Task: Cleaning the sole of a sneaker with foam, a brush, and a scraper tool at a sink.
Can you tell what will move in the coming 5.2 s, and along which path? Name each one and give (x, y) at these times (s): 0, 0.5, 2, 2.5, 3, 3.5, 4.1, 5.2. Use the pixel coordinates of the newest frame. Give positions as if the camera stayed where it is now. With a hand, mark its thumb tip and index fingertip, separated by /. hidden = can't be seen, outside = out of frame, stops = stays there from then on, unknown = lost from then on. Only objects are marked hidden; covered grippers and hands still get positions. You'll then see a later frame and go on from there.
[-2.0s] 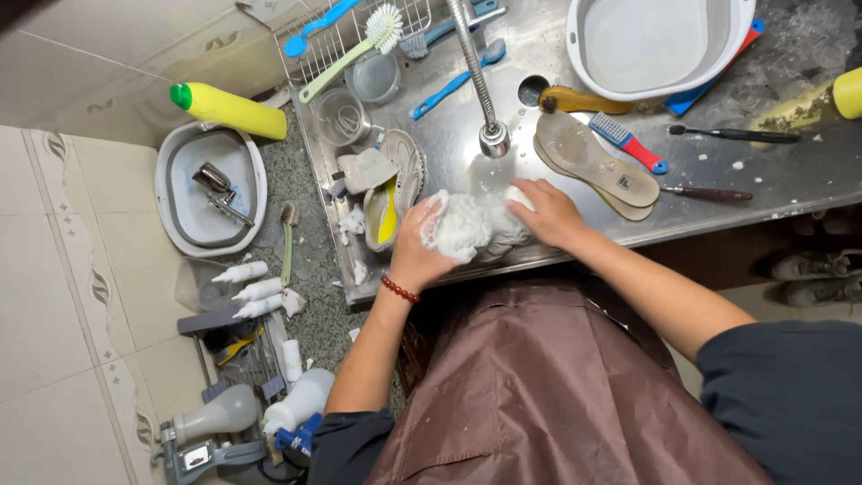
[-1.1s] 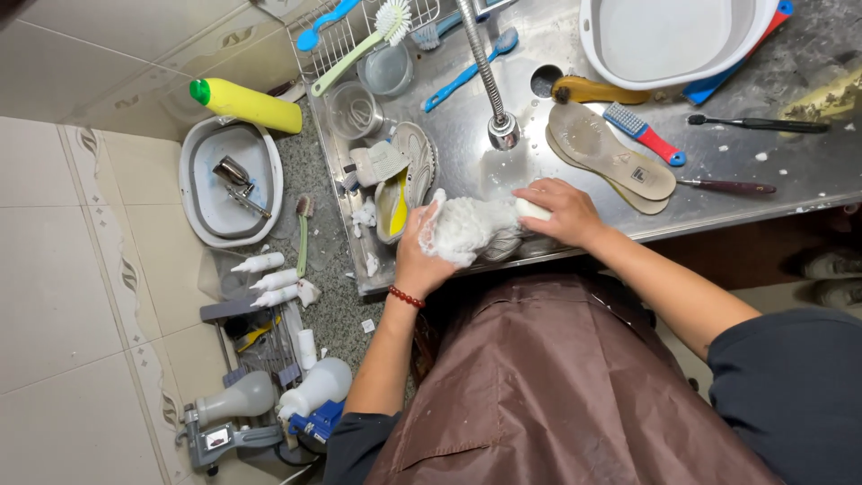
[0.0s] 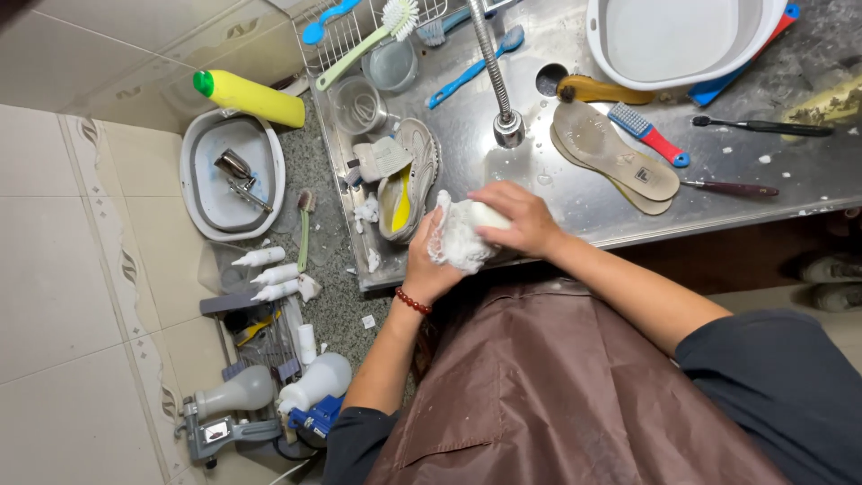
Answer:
foam-covered sneaker: (466, 237) (467, 230) (449, 211) (442, 199) (436, 205) (454, 214) (447, 220) (436, 217)
white oval scrub brush: (489, 217) (507, 214) (481, 217) (456, 223) (455, 213) (497, 186) (492, 209) (478, 222)
left hand: (479, 255)/(449, 202) (456, 233)/(449, 205) (423, 198)/(439, 189) (416, 192)/(430, 180) (428, 207)/(437, 188) (434, 210)/(444, 191) (420, 218)/(424, 203) (394, 216)/(400, 202)
right hand: (481, 230)/(475, 194) (487, 229)/(489, 193) (465, 238)/(466, 206) (441, 240)/(450, 206) (450, 226)/(458, 194) (474, 193)/(480, 166) (480, 213)/(485, 185) (462, 236)/(460, 205)

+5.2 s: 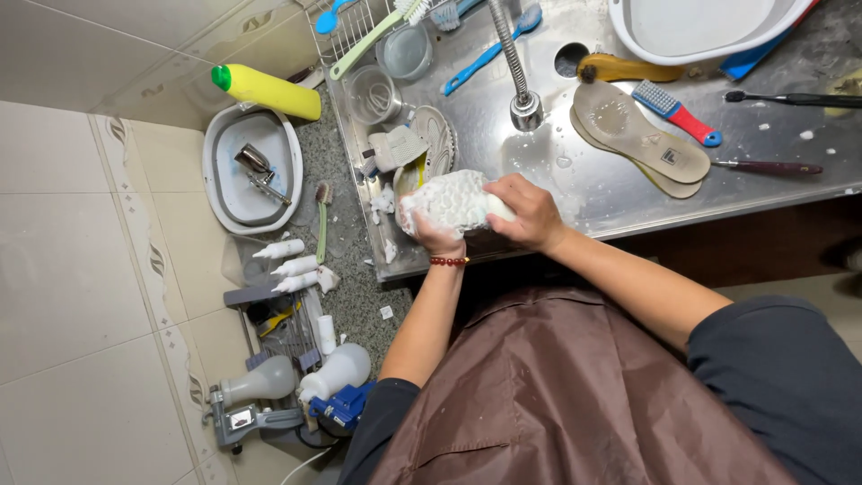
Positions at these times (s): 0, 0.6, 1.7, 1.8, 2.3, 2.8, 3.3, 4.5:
foam-covered sneaker: (455, 203) (476, 203) (452, 196) (472, 191) (473, 201) (485, 217) (477, 206) (512, 201)
white oval scrub brush: (498, 206) (506, 195) (466, 206) (493, 217) (496, 216) (486, 174) (528, 200) (561, 169)
left hand: (412, 203)/(418, 188) (463, 187)/(470, 176) (443, 187)/(459, 176) (438, 184)/(453, 172) (438, 187)/(454, 171) (469, 204)/(474, 186) (450, 201)/(449, 182) (500, 237)/(482, 183)
right hand: (482, 221)/(480, 190) (486, 213)/(488, 175) (467, 213)/(471, 176) (475, 233)/(481, 194) (475, 242)/(483, 199) (481, 183)/(482, 141) (513, 209)/(517, 178) (597, 129)/(550, 123)

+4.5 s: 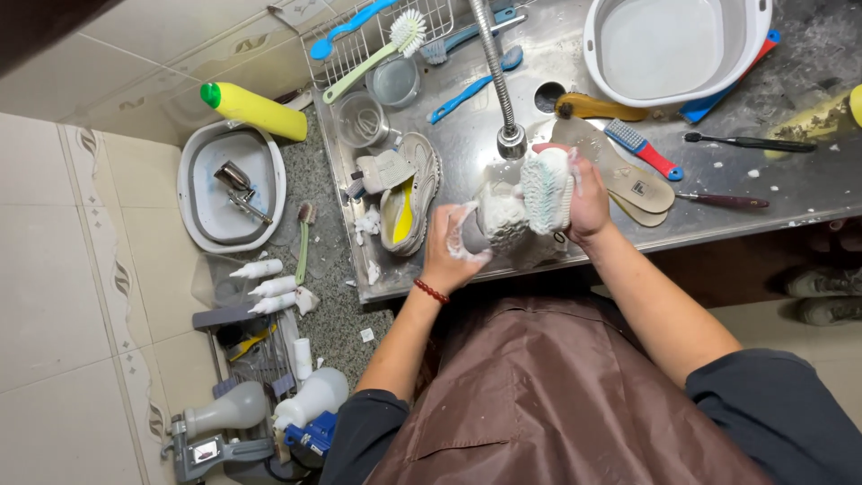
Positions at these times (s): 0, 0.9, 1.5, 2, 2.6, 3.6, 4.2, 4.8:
foam-covered sneaker: (500, 218) (488, 237) (478, 237) (474, 222) (472, 236) (467, 220) (498, 207) (535, 204)
white oval scrub brush: (547, 189) (521, 217) (506, 216) (519, 234) (501, 211) (518, 217) (525, 202) (584, 200)
left hand: (488, 253)/(472, 200) (498, 256)/(492, 206) (495, 251)/(489, 208) (485, 244)/(474, 197) (480, 254)/(474, 210) (479, 246)/(461, 197) (524, 221)/(501, 175) (552, 215)/(523, 157)
right hand: (580, 153)/(537, 146) (512, 231)/(524, 193) (501, 226)/(509, 192) (502, 246)/(509, 210) (485, 222)/(489, 184) (504, 228)/(504, 192) (512, 217)/(523, 173) (568, 199)/(592, 167)

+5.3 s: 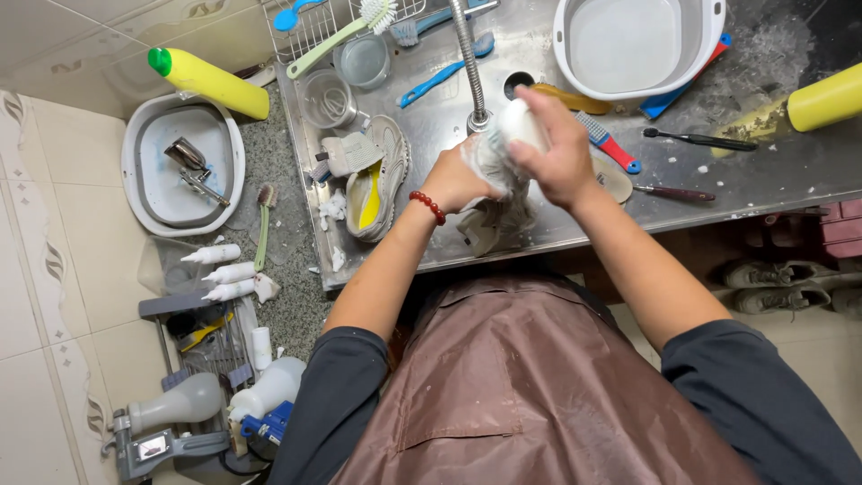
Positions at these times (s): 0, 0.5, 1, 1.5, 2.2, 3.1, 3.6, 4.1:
foam-covered sneaker: (496, 189) (492, 191) (500, 195) (501, 197) (473, 202) (426, 220) (435, 224) (451, 218)
white oval scrub brush: (520, 129) (525, 177) (532, 178) (517, 147) (483, 156) (445, 212) (456, 202) (479, 187)
left hand: (506, 190)/(494, 141) (490, 197)/(487, 165) (519, 192)/(511, 165) (529, 196)/(512, 166) (481, 208)/(472, 172) (453, 244)/(449, 197) stops
right hand: (527, 140)/(534, 87) (511, 187)/(529, 147) (514, 186)/(534, 140) (507, 176)/(514, 126) (475, 173)/(479, 128) (444, 231)/(439, 191) (447, 224)/(446, 186) (460, 209)/(463, 172)

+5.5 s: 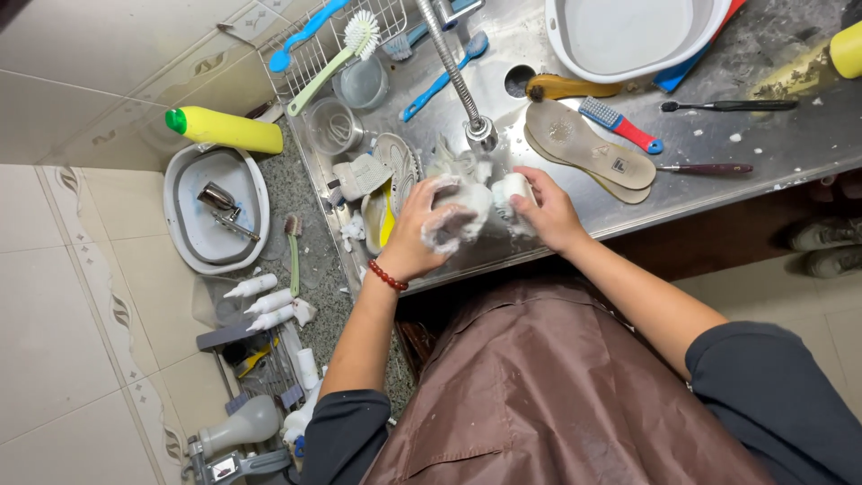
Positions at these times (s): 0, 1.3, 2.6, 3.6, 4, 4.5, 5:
foam-covered sneaker: (465, 199) (446, 214) (436, 245) (465, 222) (468, 209) (459, 202) (454, 194)
white oval scrub brush: (513, 194) (479, 214) (478, 220) (476, 219) (475, 226) (459, 202) (470, 210)
left hand: (459, 241)/(468, 206) (421, 214)/(418, 211) (395, 235)/(401, 232) (449, 196)/(445, 198) (446, 179)/(446, 192) (435, 178)/(440, 193) (428, 180)/(431, 181)
right hand: (513, 200)/(514, 171) (468, 235)/(463, 194) (469, 226)/(472, 190) (471, 237)/(469, 193) (465, 243)/(463, 206) (449, 220)/(457, 178) (456, 228)/(472, 189)

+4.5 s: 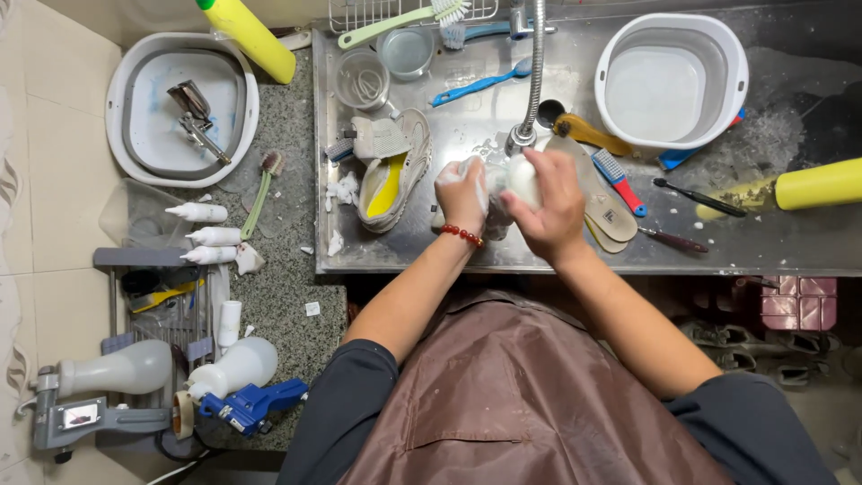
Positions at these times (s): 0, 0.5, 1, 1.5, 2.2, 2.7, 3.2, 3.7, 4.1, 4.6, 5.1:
foam-covered sneaker: (493, 191) (490, 181) (480, 180) (460, 201) (457, 208) (507, 207) (522, 203) (513, 199) (499, 198) (485, 196) (480, 178)
white oval scrub brush: (521, 185) (528, 196) (509, 177) (507, 199) (494, 195) (553, 198) (550, 226) (541, 190) (530, 195) (516, 206) (508, 171)
left hand: (478, 160)/(477, 177) (472, 160)/(471, 162) (458, 167)/(460, 169) (431, 171)/(428, 169) (453, 177)/(448, 172) (507, 183)/(491, 184) (528, 178)/(514, 179) (509, 165)/(503, 175) (483, 161)/(478, 167) (456, 159)/(459, 160) (451, 164)/(452, 163)
right hand: (505, 199)/(528, 161) (507, 210)/(537, 176) (488, 197)/(523, 162) (491, 202)/(500, 168) (483, 201)/(496, 164) (544, 205)/(548, 170) (542, 240)/(546, 196) (523, 208)/(536, 168) (514, 203)/(534, 166) (498, 208)/(520, 176) (487, 187)/(520, 150)

